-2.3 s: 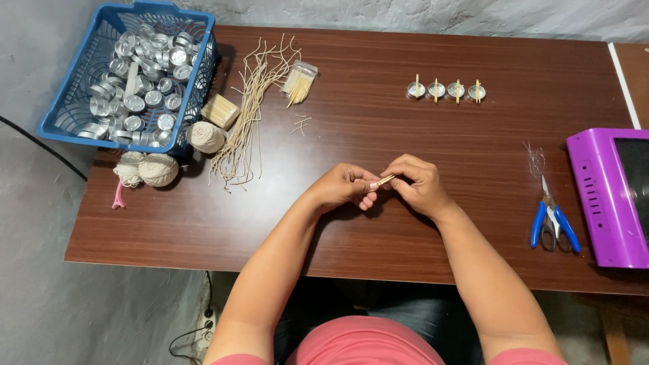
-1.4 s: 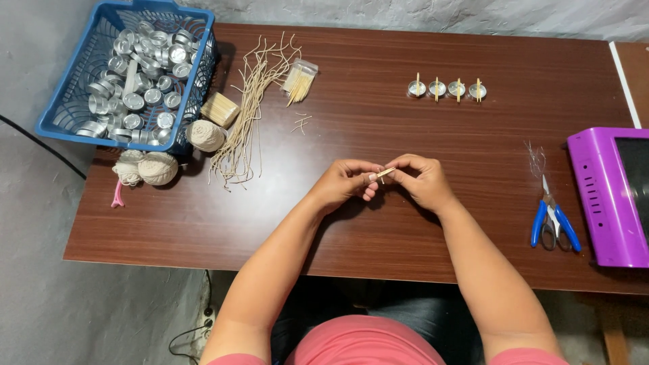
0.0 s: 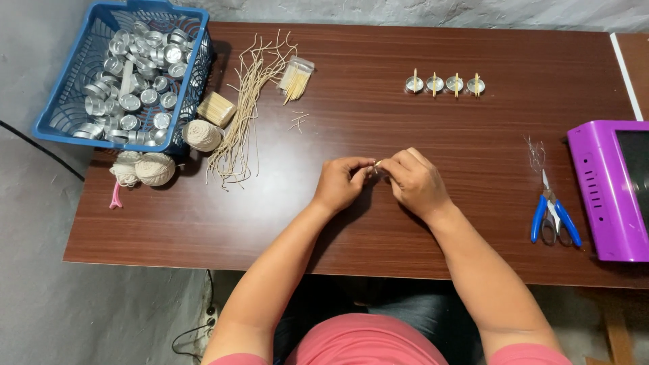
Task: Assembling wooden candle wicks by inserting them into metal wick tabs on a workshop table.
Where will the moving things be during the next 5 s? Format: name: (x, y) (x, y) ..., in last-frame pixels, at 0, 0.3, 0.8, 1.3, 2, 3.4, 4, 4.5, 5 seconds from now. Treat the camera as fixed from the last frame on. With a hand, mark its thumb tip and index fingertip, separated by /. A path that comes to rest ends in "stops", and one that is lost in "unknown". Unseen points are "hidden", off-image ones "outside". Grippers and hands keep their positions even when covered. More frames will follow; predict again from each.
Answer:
wooden stick holder with short wick: (376, 167) (383, 171) (388, 181) (387, 172) (378, 161) (381, 162) (383, 179) (377, 166) (377, 161)
left hand: (367, 168)/(375, 160) (371, 175)/(379, 169) (381, 183)/(385, 179) (378, 176)/(382, 169) (367, 167)/(374, 163) (371, 166)/(377, 160) (378, 178)/(383, 174) (371, 166)/(375, 161) (371, 164)/(375, 159)

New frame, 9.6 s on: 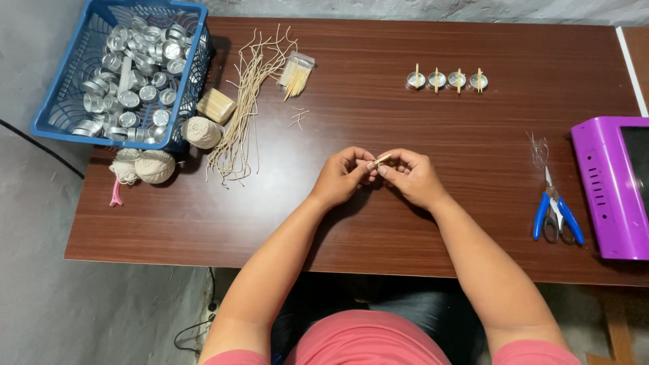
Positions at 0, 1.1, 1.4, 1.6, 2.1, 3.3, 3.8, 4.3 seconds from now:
left hand: (373, 163)/(374, 159) (378, 168)/(378, 164) (379, 171)/(381, 170) (378, 172)/(381, 172) (376, 168)/(379, 169) (371, 176)/(372, 176) (371, 168)/(375, 164) (373, 168)/(376, 167)
right hand: (379, 170)/(377, 158) (387, 155)/(385, 158) (387, 156)/(386, 161) (383, 159)/(383, 166) (383, 163)/(381, 165) (380, 172)/(377, 172) (385, 164)/(383, 161) (382, 165)/(380, 164)

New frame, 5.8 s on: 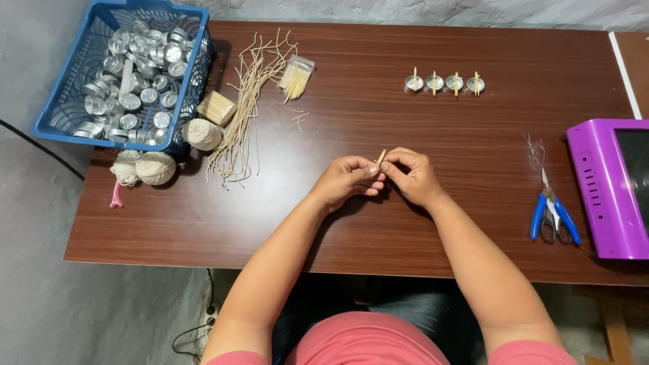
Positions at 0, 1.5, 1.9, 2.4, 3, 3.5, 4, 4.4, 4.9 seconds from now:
wooden stick holder with short wick: (379, 160) (379, 169) (378, 170) (370, 157) (375, 159) (371, 171) (370, 175) (391, 142) (395, 135)
left hand: (377, 169)/(378, 169) (375, 175)/(374, 171) (375, 174)/(375, 170) (372, 166)/(370, 164) (364, 168)/(375, 154) (369, 163)/(376, 157) (368, 168)/(374, 164) (365, 162)/(370, 145) (199, 66)/(202, 59)
right hand: (380, 161)/(380, 167) (382, 165)/(381, 158) (382, 166)/(381, 152) (375, 170)/(372, 166) (375, 171)/(372, 180) (372, 182)/(371, 191) (370, 186)/(370, 194) (389, 156)/(384, 163) (393, 149)/(389, 156)

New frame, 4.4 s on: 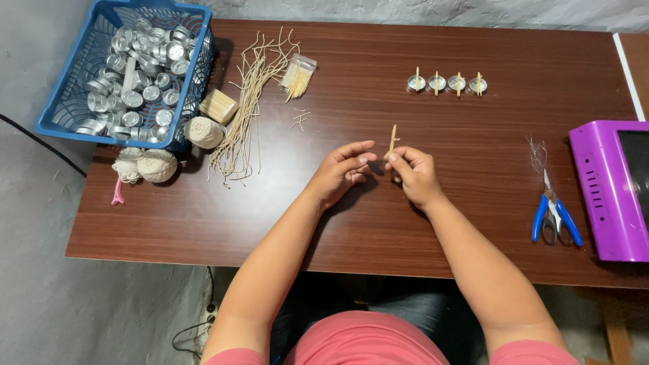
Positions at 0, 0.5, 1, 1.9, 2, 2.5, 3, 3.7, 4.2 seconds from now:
wooden stick holder with short wick: (392, 141) (397, 134) (395, 134) (394, 133) (393, 133) (393, 136) (373, 151) (369, 150) (370, 155)
small round metal tealight cup: hidden hidden hidden (143, 69) (149, 54) (334, 125) (366, 150) (369, 155) (370, 157)
left hand: (366, 160)/(371, 144) (201, 63)/(203, 56) (154, 134)/(142, 124) (150, 72)/(143, 71) (151, 60)/(145, 41) (330, 118)/(338, 111) (357, 119)/(382, 126) (349, 124)/(381, 129) (342, 124)/(380, 132)
right hand: (390, 155)/(386, 162) (394, 148)/(390, 154) (393, 149)/(390, 154) (392, 149)/(388, 155) (391, 149)/(387, 155) (390, 151)/(388, 157) (376, 167)/(374, 173) (372, 166)/(370, 175) (385, 168)/(391, 142)

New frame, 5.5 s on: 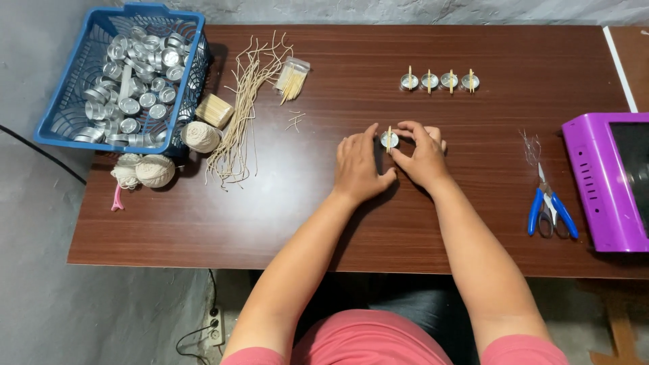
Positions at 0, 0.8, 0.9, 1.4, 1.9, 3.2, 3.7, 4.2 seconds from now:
wooden stick holder with short wick: (389, 140) (387, 114) (388, 103) (391, 80) stops
small round metal tealight cup: (389, 140) (387, 116) (389, 105) (392, 82) stops
plain wooden stick holder: hidden hidden hidden hidden hidden hidden (293, 118) (377, 154)
left hand: (391, 173)/(375, 125) (389, 127)/(372, 93) (391, 116)/(373, 82) (394, 90)/(375, 61) (395, 97)/(368, 66) (275, 98)/(271, 101) (290, 131)/(290, 135) (373, 168)/(369, 165)
right hand: (392, 153)/(398, 127) (421, 137)/(432, 116) (420, 135)/(431, 116) (417, 134)/(428, 118) (416, 134)/(428, 118) (416, 135)/(428, 118) (400, 139)/(407, 122) (377, 153)/(370, 156)

